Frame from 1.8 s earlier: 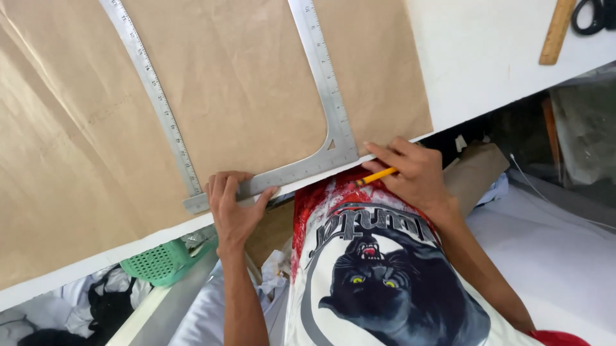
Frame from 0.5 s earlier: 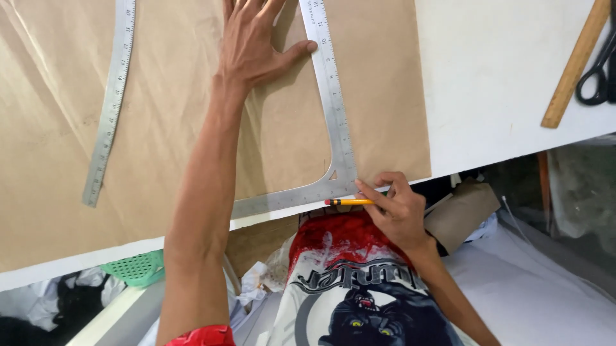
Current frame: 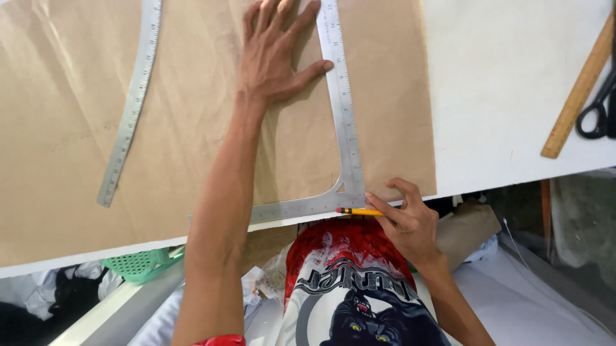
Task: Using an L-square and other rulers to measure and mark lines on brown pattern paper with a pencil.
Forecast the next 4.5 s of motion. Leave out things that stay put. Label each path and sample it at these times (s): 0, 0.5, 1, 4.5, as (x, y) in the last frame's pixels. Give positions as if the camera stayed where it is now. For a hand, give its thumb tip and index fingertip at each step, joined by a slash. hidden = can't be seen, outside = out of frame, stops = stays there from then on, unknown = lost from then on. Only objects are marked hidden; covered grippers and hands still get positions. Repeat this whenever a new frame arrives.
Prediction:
left hand: (332, 63)/outside (327, 56)/outside (331, 70)/(322, 13) (333, 96)/(289, 83)
right hand: (371, 202)/(367, 195) (384, 199)/(375, 193) (369, 193)/(368, 188) (358, 196)/(360, 191)

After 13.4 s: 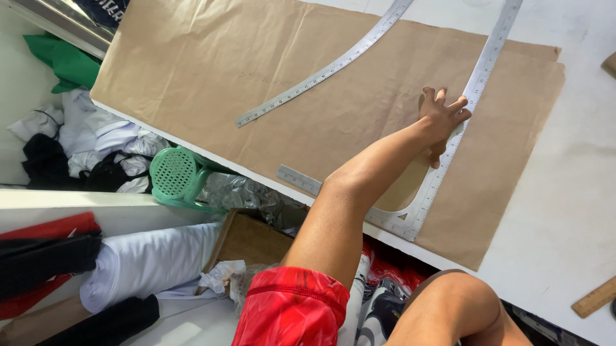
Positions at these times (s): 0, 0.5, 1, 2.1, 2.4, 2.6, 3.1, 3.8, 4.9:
yellow pencil: hidden hidden hidden (428, 248) (419, 247) (423, 244) (424, 241) (406, 253) (406, 246)
metal L-square ruler: (447, 159) (445, 161) (446, 163) (435, 177) (435, 181) (435, 175) (435, 180) (429, 189) (432, 184)
left hand: (435, 169)/(462, 119) (433, 172)/(461, 120) (434, 171)/(468, 116) (430, 174)/(465, 119) (434, 176)/(469, 118) (432, 174)/(466, 118) (432, 173)/(466, 118) (429, 176)/(437, 139) (434, 172)/(426, 143)

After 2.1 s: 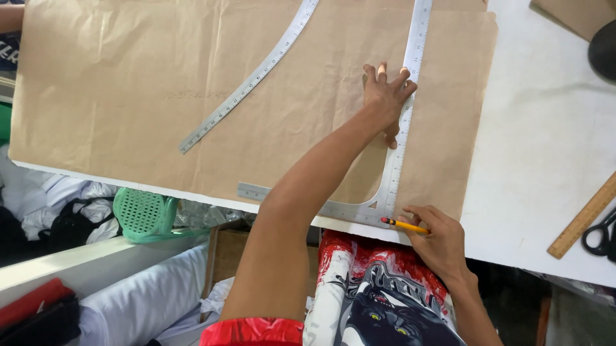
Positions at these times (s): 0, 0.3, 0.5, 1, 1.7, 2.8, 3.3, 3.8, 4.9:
yellow pencil: (406, 226) (398, 227) (400, 223) (401, 220) (387, 237) (384, 231) (384, 231) (392, 235) (463, 87)
left hand: (391, 151)/(412, 86) (395, 152)/(415, 84) (393, 150)/(412, 85) (393, 150)/(412, 85) (392, 152)/(391, 111) (395, 147)/(381, 119) unknown
right hand: (408, 225)/(404, 210) (403, 232)/(399, 214) (397, 225)/(399, 210) (406, 225)/(397, 206) (395, 229)/(390, 218) (395, 221)/(392, 208) (395, 220)/(392, 208) (399, 224)/(403, 214) (454, 69)/(464, 85)

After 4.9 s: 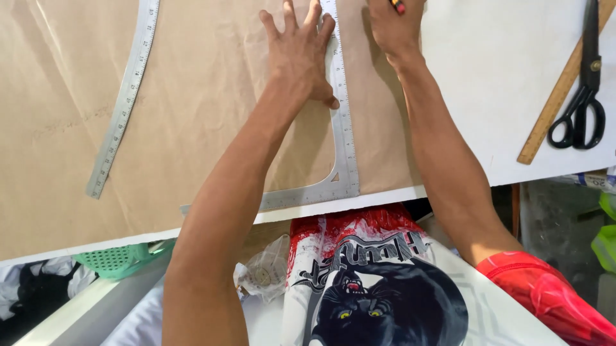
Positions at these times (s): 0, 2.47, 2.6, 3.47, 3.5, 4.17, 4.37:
yellow pencil: (396, 3) hidden hidden (558, 215) (562, 220) (485, 151) (487, 152)
metal L-square ruler: (342, 120) (342, 114) (342, 114) (340, 120) (341, 125) (339, 115) (338, 101)
left hand: (337, 109)/(326, 16) (337, 102)/(315, 76) (338, 98)/(314, 79) (308, 88)/(330, 88) (308, 88)/(330, 88) (247, 172)/(236, 180) (244, 170)/(235, 180)

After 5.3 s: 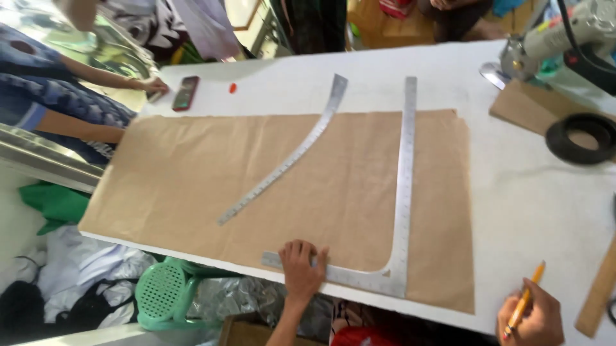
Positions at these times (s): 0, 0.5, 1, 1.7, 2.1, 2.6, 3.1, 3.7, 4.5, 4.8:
yellow pencil: (525, 298) (523, 298) (526, 303) (539, 299) (538, 304) (533, 299) (529, 297) (536, 297) (529, 298) (525, 296)
right hand: (527, 297)/(529, 282) (519, 295)/(525, 283) (530, 295)/(525, 288) (536, 296)/(545, 284) (531, 294)/(544, 285) (524, 289)/(538, 282) (523, 291)/(536, 279) (527, 290)/(543, 282) (532, 290)/(534, 281) (527, 288)/(534, 280)

